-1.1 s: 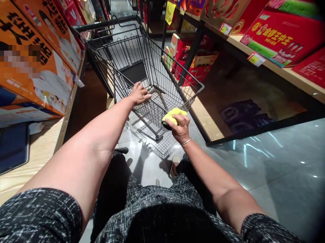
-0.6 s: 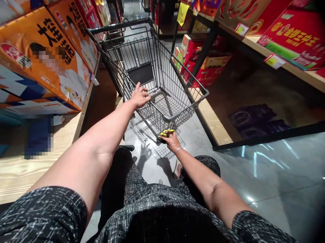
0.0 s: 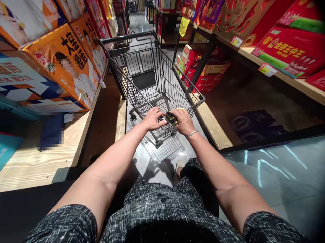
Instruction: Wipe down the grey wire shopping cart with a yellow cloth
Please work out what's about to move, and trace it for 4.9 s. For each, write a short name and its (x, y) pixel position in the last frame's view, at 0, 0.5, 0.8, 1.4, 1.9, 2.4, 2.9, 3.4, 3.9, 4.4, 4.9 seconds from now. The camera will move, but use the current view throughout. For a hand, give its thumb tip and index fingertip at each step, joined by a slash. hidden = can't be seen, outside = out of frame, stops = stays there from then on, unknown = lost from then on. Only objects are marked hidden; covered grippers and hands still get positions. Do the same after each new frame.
grey wire shopping cart: (154, 88) (150, 88) (150, 91) (147, 92) (146, 92) (145, 91) (143, 94) (141, 94) (145, 95) stops
yellow cloth: (173, 117) (181, 114) (157, 127) (154, 144) (160, 133) (159, 140) (166, 119) (168, 119) (161, 138) (175, 128) (173, 133)
left hand: (165, 122)/(165, 117) (156, 120)/(154, 123) (146, 123)/(145, 126) (138, 124)/(142, 126) (144, 130)/(149, 122) (145, 131)/(148, 125) (146, 133)/(145, 126) (141, 132)/(139, 128) stops
right hand: (177, 119)/(170, 113) (180, 121)/(176, 111) (156, 135)/(150, 130) (158, 146)/(151, 145) (161, 137)/(154, 134) (164, 140)/(157, 137) (170, 123)/(164, 116) (175, 120)/(166, 115) (163, 143)/(157, 139) (178, 133)/(174, 125) (179, 137)/(173, 130)

